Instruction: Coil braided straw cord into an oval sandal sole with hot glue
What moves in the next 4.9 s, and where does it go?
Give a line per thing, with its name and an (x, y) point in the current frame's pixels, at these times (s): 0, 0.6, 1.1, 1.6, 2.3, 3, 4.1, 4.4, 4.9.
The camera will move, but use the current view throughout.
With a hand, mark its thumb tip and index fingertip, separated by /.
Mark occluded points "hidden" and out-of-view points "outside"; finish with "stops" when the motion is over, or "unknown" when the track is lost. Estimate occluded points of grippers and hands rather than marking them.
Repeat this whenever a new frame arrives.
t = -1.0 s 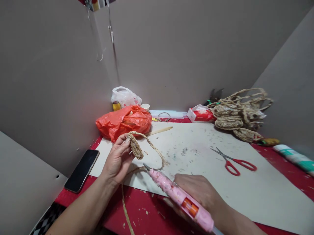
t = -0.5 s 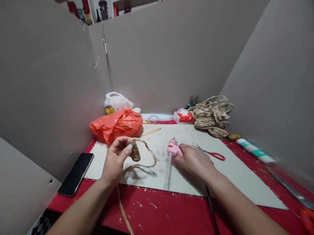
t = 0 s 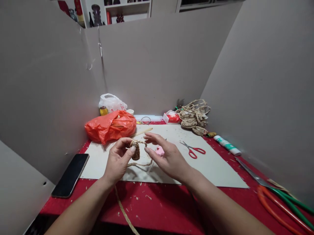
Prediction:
coiled straw sole with trailing braided cord: (135, 151) (139, 153) (140, 154) (138, 153) (141, 151) (142, 152) (142, 152) (142, 153) (143, 156)
left hand: (136, 147)/(134, 143) (138, 148)/(136, 144) (137, 146)/(135, 144) (136, 146)/(133, 144) (143, 152)/(141, 150) (144, 153)/(143, 153) (144, 154)/(142, 153) (144, 155)/(143, 153) (145, 156)/(142, 156)
right hand: (149, 149)/(145, 137) (146, 154)/(141, 152) (146, 156)/(140, 151) (139, 162)/(140, 154) (145, 158)/(143, 153) (149, 154)/(145, 158) (148, 153)/(146, 154) (148, 153)/(147, 155) (148, 153)/(148, 158)

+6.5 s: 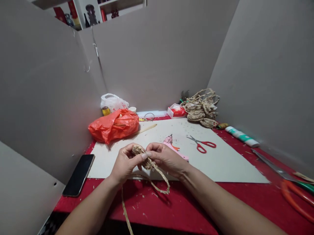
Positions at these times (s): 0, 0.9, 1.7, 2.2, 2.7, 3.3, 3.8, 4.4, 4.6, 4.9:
coiled straw sole with trailing braided cord: (142, 157) (137, 155) (145, 145) (140, 147) (143, 151) (142, 151) (142, 153) (140, 148) (143, 146) (139, 151)
left hand: (148, 155)/(143, 156) (139, 148)/(136, 152) (117, 135)/(122, 145) (139, 150)/(128, 134) (141, 153)/(134, 147) (142, 155)/(130, 140) (142, 158)/(130, 144) (142, 150)/(131, 138) (138, 150)/(135, 138) (141, 160)/(139, 145)
right hand: (145, 154)/(148, 155) (141, 164)/(140, 154) (150, 157)/(151, 147) (144, 163)/(145, 150) (153, 153)/(150, 154) (153, 155)/(147, 151) (151, 160)/(147, 156) (144, 156)/(142, 148) (146, 155)/(144, 146) (146, 161)/(143, 151)

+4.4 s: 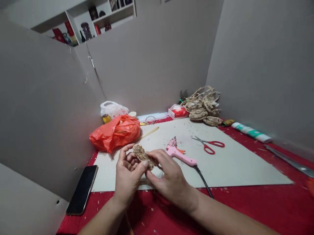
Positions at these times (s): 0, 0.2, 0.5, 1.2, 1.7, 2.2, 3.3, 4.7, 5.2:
coiled straw sole with trailing braided cord: (143, 157) (145, 154) (142, 161) (144, 162) (144, 161) (145, 163) (146, 158) (146, 169) (145, 172)
left hand: (145, 159)/(133, 146) (140, 159)/(136, 146) (145, 171)/(142, 153) (144, 170)/(138, 151) (143, 163)/(137, 157) (144, 165)/(138, 158) (142, 159)/(142, 154) (150, 184)/(148, 161) (148, 185)/(144, 166)
right hand: (149, 166)/(145, 157) (150, 165)/(147, 155) (150, 171)/(145, 161) (151, 173)/(149, 160) (152, 162)/(149, 165) (151, 163)/(152, 165) (151, 165)/(148, 160) (151, 178)/(152, 167) (151, 180)/(149, 163)

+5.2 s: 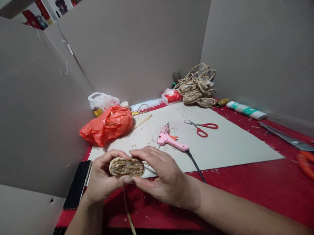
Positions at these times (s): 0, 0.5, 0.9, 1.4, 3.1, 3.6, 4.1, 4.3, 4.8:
coiled straw sole with trailing braided cord: (127, 167) (123, 164) (116, 163) (117, 162) (141, 140) (137, 150) (133, 161) (131, 167) (131, 161)
left hand: (131, 180)/(127, 161) (131, 178)/(126, 156) (125, 173)/(120, 155) (125, 173)/(119, 156) (104, 201)/(90, 170) unknown
right hand: (133, 175)/(129, 159) (135, 171)/(130, 160) (140, 161)/(130, 154) (138, 160)/(132, 164) (145, 131)/(145, 140) (140, 141)/(141, 147) (137, 152)/(138, 156) (137, 156)/(136, 159) (137, 155)/(137, 158)

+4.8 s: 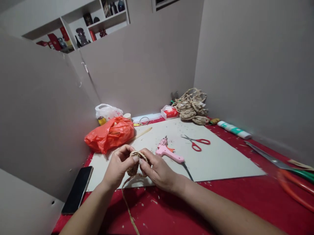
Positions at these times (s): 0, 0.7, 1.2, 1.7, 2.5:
coiled straw sole with trailing braided cord: (134, 164) (128, 156) (121, 151) (117, 153) (126, 157)
pink hot glue gun: (165, 151) (165, 151) (165, 151) (172, 148) (167, 167)
left hand: (139, 156)/(135, 154) (133, 152)/(129, 149) (127, 149)/(125, 146) (124, 149)/(124, 147) (133, 154)/(133, 151)
right hand: (140, 159)/(139, 162) (140, 154)/(141, 150) (163, 150)/(164, 143) (174, 151)/(174, 145) (156, 174)/(149, 169)

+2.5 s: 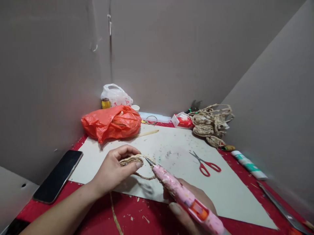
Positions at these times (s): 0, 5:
left hand: (142, 162)/(141, 156) (135, 157)/(135, 150)

